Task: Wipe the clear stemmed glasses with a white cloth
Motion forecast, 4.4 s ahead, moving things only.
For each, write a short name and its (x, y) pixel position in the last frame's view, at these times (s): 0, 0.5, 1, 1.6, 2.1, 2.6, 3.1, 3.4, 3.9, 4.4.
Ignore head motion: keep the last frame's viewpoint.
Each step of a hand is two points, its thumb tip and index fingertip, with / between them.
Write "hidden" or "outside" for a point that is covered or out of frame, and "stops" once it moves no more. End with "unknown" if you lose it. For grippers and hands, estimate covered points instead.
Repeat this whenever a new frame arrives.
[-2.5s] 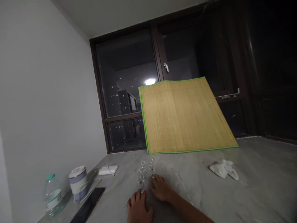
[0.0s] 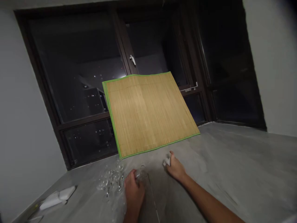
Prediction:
white cloth: (167, 160) (147, 178) (153, 169) (147, 174) (147, 172) (148, 176) (149, 176) (151, 175) (153, 171) (151, 172)
clear stemmed glass: (141, 176) (145, 177) (147, 175) (143, 174) (143, 173) (144, 176) (145, 177) (146, 176) (145, 173) (135, 173)
left hand: (137, 180)/(135, 170) (144, 184)/(141, 169) (146, 183)/(141, 170) (142, 182)/(137, 172) (145, 181)/(138, 172) (147, 181)/(142, 172) (145, 182)/(142, 172) (151, 183)/(142, 173) (150, 180)/(141, 169) (138, 174)/(137, 171)
right hand: (166, 165)/(169, 152) (151, 184)/(144, 170) (155, 170)/(156, 154) (148, 182)/(148, 161) (147, 179)/(148, 159) (146, 182)/(146, 162) (149, 183)/(145, 163) (149, 177)/(148, 164) (152, 170)/(151, 160) (151, 170)/(152, 161)

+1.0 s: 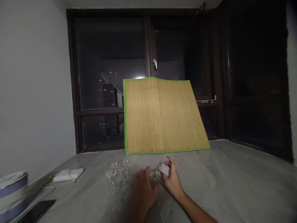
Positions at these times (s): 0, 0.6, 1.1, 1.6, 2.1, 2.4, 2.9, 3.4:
white cloth: (163, 170) (157, 173) (157, 170) (158, 175) (159, 175) (162, 174) (164, 171) (161, 172)
clear stemmed glass: (155, 175) (150, 173) (150, 172) (152, 174) (153, 176) (153, 175) (153, 172) (145, 169)
left hand: (154, 182)/(150, 168) (149, 180)/(144, 169) (151, 180)/(145, 169) (154, 180)/(149, 170) (151, 181)/(150, 171) (157, 183)/(150, 171) (158, 180)/(150, 167) (148, 170)/(146, 168)
right hand: (164, 172)/(167, 157) (156, 181)/(158, 161) (157, 178)/(158, 159) (155, 180)/(156, 162) (157, 182)/(155, 162) (159, 176)/(157, 164) (162, 170)/(161, 161) (161, 170)/(161, 162)

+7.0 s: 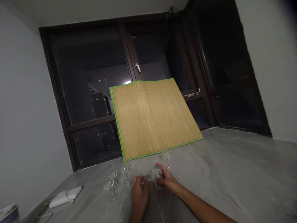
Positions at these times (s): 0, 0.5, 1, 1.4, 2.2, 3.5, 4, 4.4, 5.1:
white cloth: (157, 177) (155, 179) (155, 180) (153, 178) (153, 176) (154, 176) (155, 184) (166, 169) (168, 166)
clear stemmed glass: (148, 180) (149, 180) (149, 179) (148, 178) (148, 177) (145, 171) (151, 170) (169, 162) (171, 160)
left hand: (146, 178)/(145, 178) (147, 179)/(150, 182) (147, 177)/(149, 180) (147, 177)/(149, 179) (148, 177)/(148, 176) (144, 173)/(147, 171) unknown
right hand: (157, 181)/(155, 164) (155, 191)/(151, 166) (156, 169)/(153, 163) (154, 171)/(154, 161) (155, 172)/(152, 163) (154, 179)/(153, 165) (155, 182)/(153, 170) (166, 167)/(169, 160) (168, 163)/(176, 156)

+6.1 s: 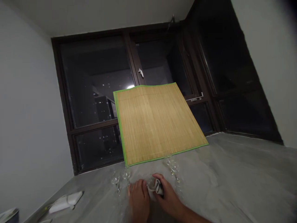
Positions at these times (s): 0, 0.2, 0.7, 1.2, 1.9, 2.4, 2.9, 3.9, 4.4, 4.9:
white cloth: (157, 186) (159, 185) (163, 176) (159, 179) (163, 175) (163, 175) (157, 179) (155, 184) stops
clear stemmed glass: (146, 185) (148, 187) (150, 189) (146, 186) (154, 186) (153, 182) (152, 182) (152, 185) (151, 183) (145, 181)
left hand: (143, 183)/(145, 183) (146, 184)/(149, 191) (146, 184)/(150, 195) (141, 184)/(144, 188) (154, 188)/(153, 187) (154, 188)/(148, 178) (149, 191)/(149, 179) (150, 191)/(150, 179) (152, 191)/(150, 179) (143, 179)/(142, 177)
right hand: (158, 194)/(152, 177) (158, 191)/(153, 176) (163, 175)/(164, 165) (158, 185)/(157, 171) (163, 179)/(161, 168) (163, 177)/(163, 166) (159, 177)/(155, 170) (159, 193)/(153, 172) (161, 189)/(155, 172) (158, 190)/(155, 173)

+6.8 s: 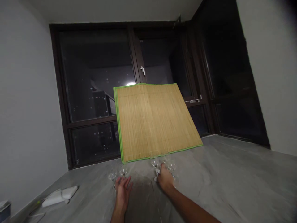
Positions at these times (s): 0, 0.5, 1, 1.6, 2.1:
white cloth: (157, 173) (158, 182) (157, 184) (156, 187) (169, 174)
clear stemmed glass: (124, 173) (125, 174) (125, 174) (131, 173) (132, 174)
left hand: (127, 179)/(121, 177) (129, 179)/(125, 175) (129, 179)/(125, 175) (134, 176)/(132, 174) (135, 177)/(131, 175)
right hand: (163, 175)/(161, 168) (164, 186)/(159, 178) (159, 184)/(157, 180) (156, 179)/(152, 173) (155, 185)/(156, 170)

